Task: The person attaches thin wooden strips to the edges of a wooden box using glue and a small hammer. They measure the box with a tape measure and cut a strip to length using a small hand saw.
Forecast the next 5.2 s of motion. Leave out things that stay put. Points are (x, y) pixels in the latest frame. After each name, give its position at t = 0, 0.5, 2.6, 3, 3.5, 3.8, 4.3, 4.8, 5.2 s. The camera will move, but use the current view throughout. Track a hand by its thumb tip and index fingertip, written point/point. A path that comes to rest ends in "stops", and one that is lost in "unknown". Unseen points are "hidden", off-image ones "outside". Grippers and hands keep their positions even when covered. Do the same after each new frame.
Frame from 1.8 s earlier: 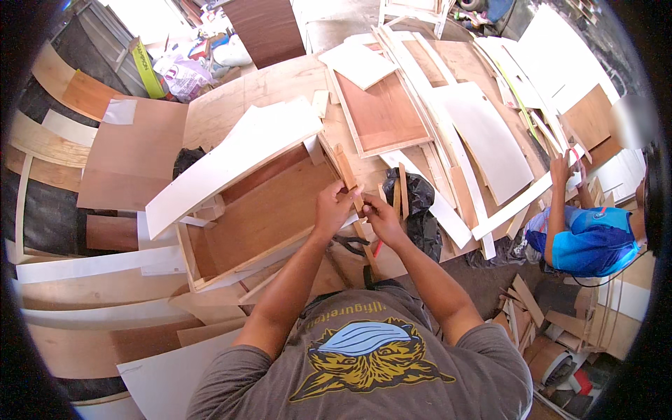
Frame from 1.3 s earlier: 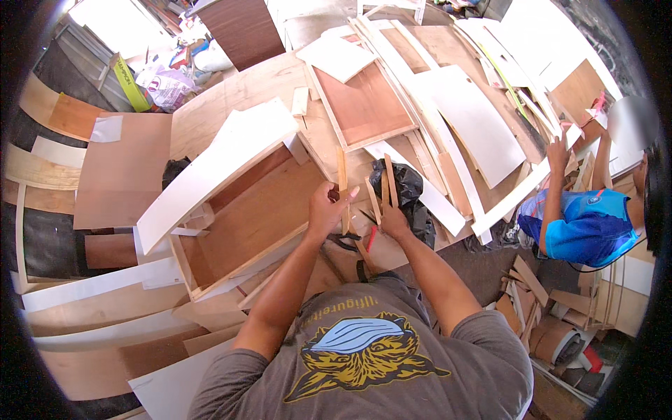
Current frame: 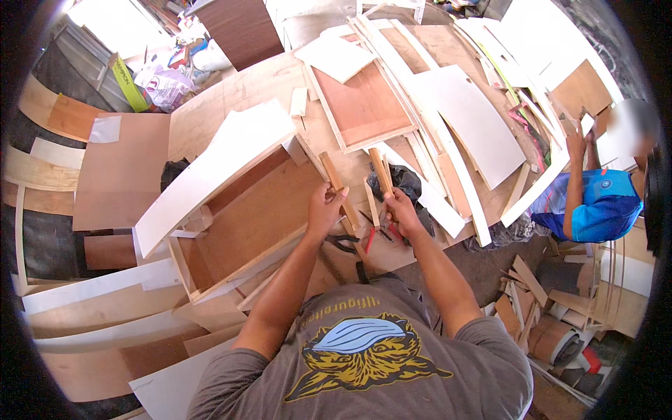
short bare wooden strip: (338, 190) (370, 198) hidden hidden hidden hidden hidden hidden hidden
short bare wooden strip: (381, 175) (378, 178) (319, 161) (317, 163) (319, 164) (320, 165) (320, 164) (325, 159) (330, 155)
dark pencil: hidden hidden hidden hidden (295, 152) (296, 152) (298, 153) (313, 158) (319, 162)
left hand: (347, 190)/(343, 190) (379, 218)/(364, 207) (311, 147)/(310, 140) (312, 146)/(309, 143) (306, 142)/(306, 138) (307, 142)/(306, 138) (312, 143)/(311, 137) (325, 149)/(324, 146) (343, 172)/(339, 174)
right hand: (387, 193)/(385, 195) (391, 190)/(383, 199) (331, 194)/(335, 178) (332, 197)/(335, 180) (334, 198)/(339, 182) (334, 198)/(339, 183) (332, 197)/(337, 184) (338, 195)/(342, 183) (345, 191)/(345, 181)

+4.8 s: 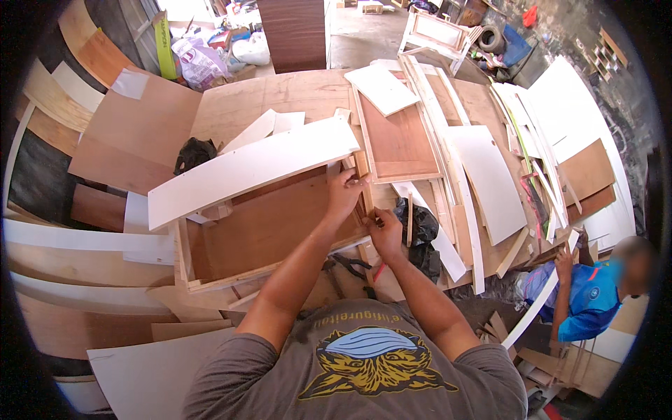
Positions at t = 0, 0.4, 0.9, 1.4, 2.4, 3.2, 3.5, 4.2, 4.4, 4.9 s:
short bare wooden strip: (364, 185) (368, 182) (369, 182) (378, 190) (415, 225) stops
short white-faced wooden strip: hidden hidden hidden hidden hidden (391, 228) (392, 231) (374, 185) (361, 185) (358, 187)
dark pencil: (354, 181) (358, 186) (363, 191) (368, 196) (362, 221) hidden hidden hidden hidden hidden
left hand: (369, 175)/(367, 172) (379, 201)/(373, 201) (380, 200)/(374, 202) (380, 197)/(375, 197) (369, 220)/(363, 215) (359, 213)/(357, 209) (362, 215)/(360, 211) (358, 206)/(356, 203) (351, 172)/(351, 170) (358, 164)/(353, 158)
right hand: (367, 221)/(373, 211) (374, 219)/(375, 210) (376, 219)/(377, 211) (381, 221)/(385, 211) (383, 249)/(386, 237) (397, 241)/(399, 227) (393, 244)/(399, 232) (376, 208)/(383, 193) (362, 209)/(370, 193) (358, 213)/(366, 194)

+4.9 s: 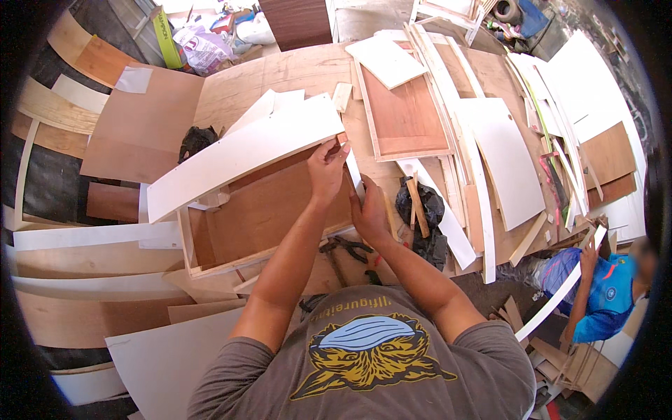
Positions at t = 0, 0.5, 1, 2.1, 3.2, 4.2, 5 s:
short white-faced wooden strip: (352, 168) (357, 178) (355, 176) (363, 176) (358, 177) (361, 180) (355, 171)
dark pencil: hidden (334, 150) (334, 149) (344, 158) (326, 153) (351, 201) (352, 203)
left hand: (348, 144)/(345, 137) (348, 145)/(345, 138) (347, 144)/(345, 141) (356, 155)/(353, 144) (344, 147)/(337, 140) (366, 207)/(365, 197) (366, 206)/(362, 200)
right hand: (354, 196)/(363, 175) (364, 211)/(370, 196) (364, 207)/(368, 197) (375, 199)/(375, 192) (382, 199)/(376, 187) (348, 168)/(361, 153) (345, 160)/(353, 148)

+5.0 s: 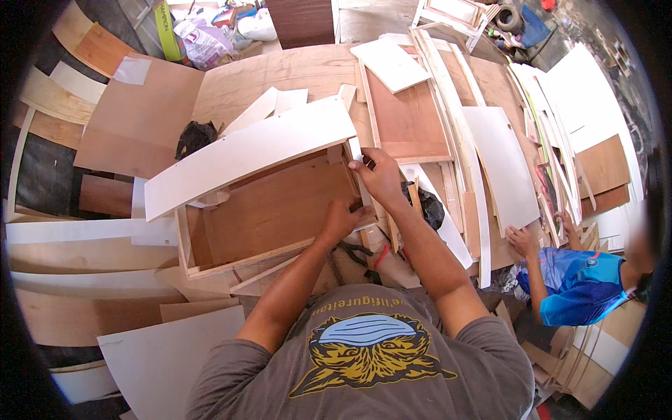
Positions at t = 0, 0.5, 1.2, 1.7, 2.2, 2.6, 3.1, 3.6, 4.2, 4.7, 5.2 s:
left hand: (369, 209)/(365, 204) (369, 209)/(363, 206) (368, 207)/(363, 201) (365, 206)/(360, 202) (363, 197)/(359, 194) (363, 197)/(360, 198) (364, 196)/(359, 201) (363, 198)/(358, 202) stops

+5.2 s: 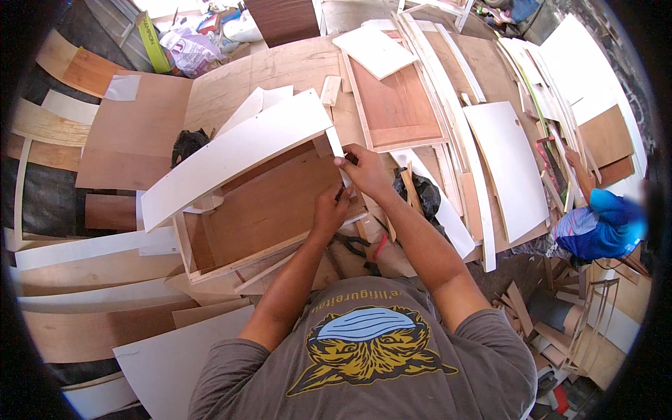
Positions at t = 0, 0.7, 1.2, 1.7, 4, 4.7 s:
short white-faced wooden strip: (340, 159) (342, 160) (353, 157) (361, 154) (341, 158) (342, 158)
dark pencil: (340, 193) (341, 193) (353, 191) (362, 188) hidden hidden
left hand: (349, 191)/(345, 192) (351, 190)/(347, 191) (361, 186)/(360, 185) (369, 184)/(367, 182) (323, 136)/(326, 124) (324, 148)/(332, 126)
right hand: (335, 160)/(342, 152) (337, 155)/(342, 146) (345, 127)/(346, 114) (353, 123)/(353, 118) (332, 126)/(346, 114) (329, 127)/(344, 120)

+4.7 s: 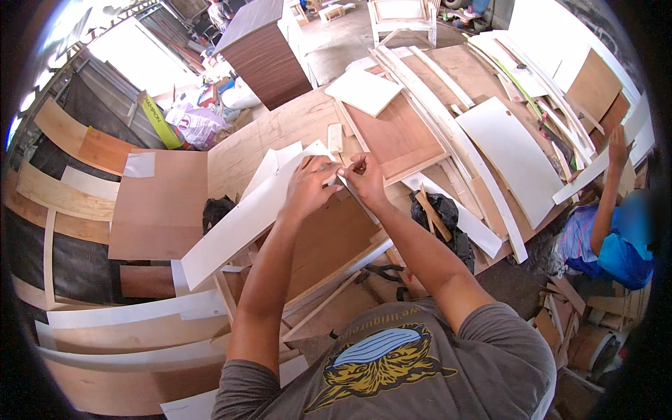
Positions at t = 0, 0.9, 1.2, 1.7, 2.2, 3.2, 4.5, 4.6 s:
wooden box with white panel: (292, 239) (291, 237) (295, 243) (295, 243) (295, 243) (295, 243) (297, 246) (305, 245)
short white-faced wooden strip: (357, 194) (418, 265) (431, 281) (457, 280) (459, 254) (445, 283) (390, 290) (405, 286)
small hammer: hidden (373, 291) (373, 291) (373, 291) (373, 291) (406, 268) (380, 283) (395, 278)
black-handled pincers: (385, 272) (385, 272) (375, 270) (404, 258) hidden hidden hidden hidden
long thin pale wooden strip: (320, 306) (320, 306) (320, 306) (326, 304) (324, 299) (268, 356) hidden hidden
left hand: (339, 189)/(341, 168) (227, 285)/(220, 286) (269, 306)/(264, 303) (334, 305)/(331, 295) (318, 312)/(319, 300) (268, 360)/(266, 352) (210, 255)/(220, 244) (217, 258)/(225, 247)
right hand: (339, 170)/(351, 161) (408, 220)/(415, 217) (392, 280)/(396, 256) (418, 269)/(425, 252) (423, 241)/(422, 227) (412, 273)/(416, 263) (383, 242)/(386, 247) (397, 234)/(402, 238)

